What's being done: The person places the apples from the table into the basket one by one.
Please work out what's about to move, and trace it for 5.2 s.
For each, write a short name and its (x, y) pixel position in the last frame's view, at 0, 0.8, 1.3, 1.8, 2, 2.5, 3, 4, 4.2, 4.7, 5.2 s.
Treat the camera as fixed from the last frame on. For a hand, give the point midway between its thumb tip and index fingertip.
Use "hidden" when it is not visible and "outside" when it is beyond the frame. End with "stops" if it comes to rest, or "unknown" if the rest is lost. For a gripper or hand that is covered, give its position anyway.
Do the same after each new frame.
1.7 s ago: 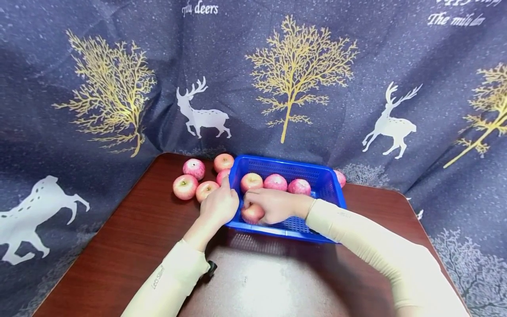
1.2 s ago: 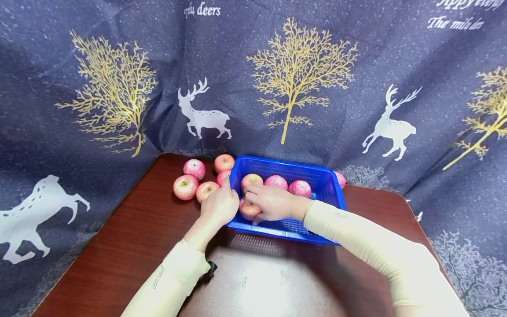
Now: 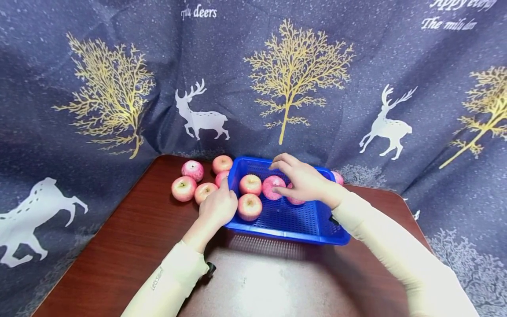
right hand: (271, 180) (317, 158) (337, 155) (343, 161) (342, 165) (340, 175) (333, 180) (327, 182) (326, 182) (323, 180) (321, 178)

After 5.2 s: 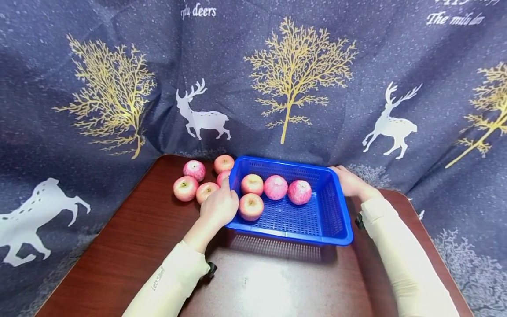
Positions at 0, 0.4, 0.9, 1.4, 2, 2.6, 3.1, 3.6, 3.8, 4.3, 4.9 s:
pink streaked apple: hidden hidden (340, 178) (345, 174) (351, 164) (344, 161) (334, 159) (324, 160) (319, 161) (308, 164) (297, 172)
right hand: (324, 177) (325, 178) (334, 179) (341, 174) (346, 165) (339, 160) (328, 159) (319, 160) (315, 162) (303, 166) (292, 174)

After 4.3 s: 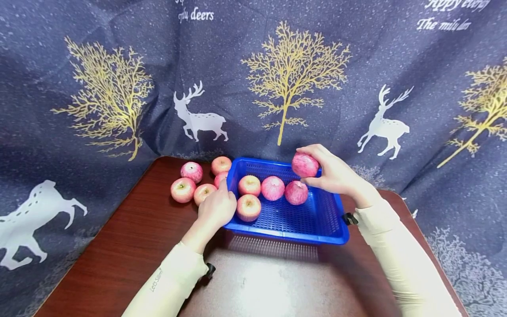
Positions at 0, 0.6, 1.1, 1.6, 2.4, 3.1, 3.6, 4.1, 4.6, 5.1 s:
pink streaked apple: (305, 165) (294, 173) (284, 183) (276, 193) (273, 203) (271, 205) (272, 208) stops
right hand: (300, 166) (289, 174) (278, 185) (271, 197) (269, 206) (268, 208) (268, 210) stops

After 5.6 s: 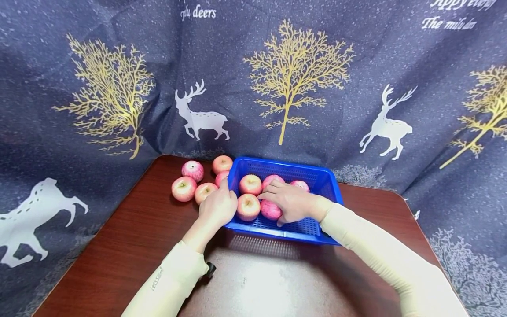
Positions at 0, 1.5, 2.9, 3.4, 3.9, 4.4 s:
pink streaked apple: (272, 209) (280, 209) stops
right hand: (267, 213) (268, 214) (319, 186) (332, 191) (338, 193) (333, 196)

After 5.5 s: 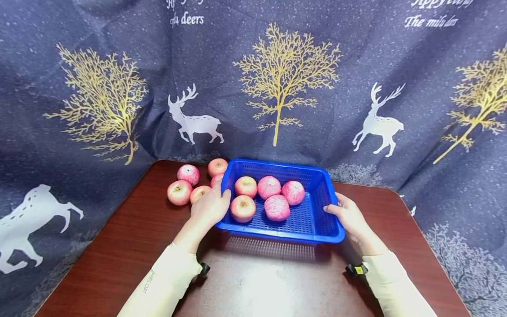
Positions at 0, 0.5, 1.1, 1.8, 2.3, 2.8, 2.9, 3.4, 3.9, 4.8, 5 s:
red-yellow apple: (180, 192) (180, 192) (180, 192) (182, 190) (183, 190) (183, 190) (183, 190) (183, 190) (181, 189) (179, 177) (182, 173)
left hand: (223, 183) (198, 167) (180, 170) (182, 182) (185, 185) (184, 188) (183, 188) (183, 188) (180, 186) (178, 172) (180, 168)

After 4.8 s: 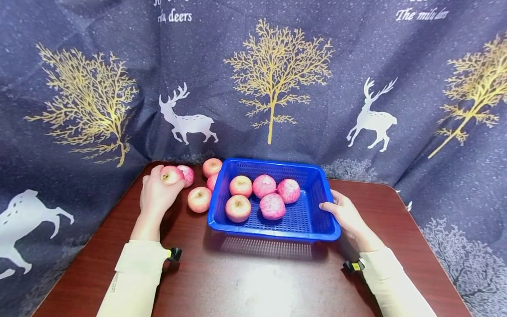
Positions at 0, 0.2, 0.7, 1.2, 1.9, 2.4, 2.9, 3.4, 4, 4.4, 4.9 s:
red-yellow apple: (172, 178) (175, 174) (186, 169) (208, 166) (241, 163) (267, 167) (289, 178) (304, 194) (309, 210) (309, 215) (307, 218)
left hand: (170, 173) (172, 168) (185, 163) (206, 160) (241, 158) (269, 163) (291, 175) (306, 192) (312, 210) (312, 217) (310, 218)

